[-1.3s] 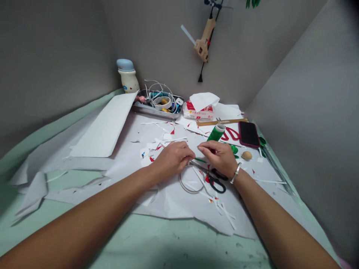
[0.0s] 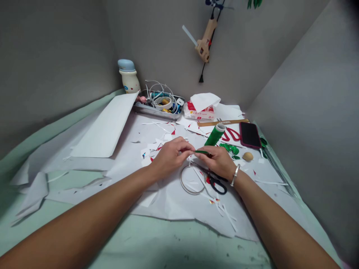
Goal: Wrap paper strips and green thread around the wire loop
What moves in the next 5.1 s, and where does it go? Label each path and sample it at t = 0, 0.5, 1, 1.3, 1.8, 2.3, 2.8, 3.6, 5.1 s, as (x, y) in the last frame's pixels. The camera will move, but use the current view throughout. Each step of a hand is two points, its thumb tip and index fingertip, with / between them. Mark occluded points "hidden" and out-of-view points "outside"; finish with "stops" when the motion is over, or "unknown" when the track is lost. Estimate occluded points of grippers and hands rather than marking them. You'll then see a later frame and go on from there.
left hand: (191, 152)/(195, 153) (191, 156)/(197, 158) (191, 157)/(196, 159) (188, 149)/(192, 150) (192, 158)/(198, 160) (189, 154)/(191, 156) (187, 147)/(190, 150) (189, 155)/(192, 157) (189, 154)/(192, 157)
right hand: (198, 155)/(195, 157) (201, 150)/(198, 152) (201, 151)/(197, 153) (194, 160)/(191, 161) (201, 150)/(198, 152) (195, 159)/(191, 160) (192, 162)/(189, 162) (196, 156)/(193, 156) (196, 157)/(193, 157)

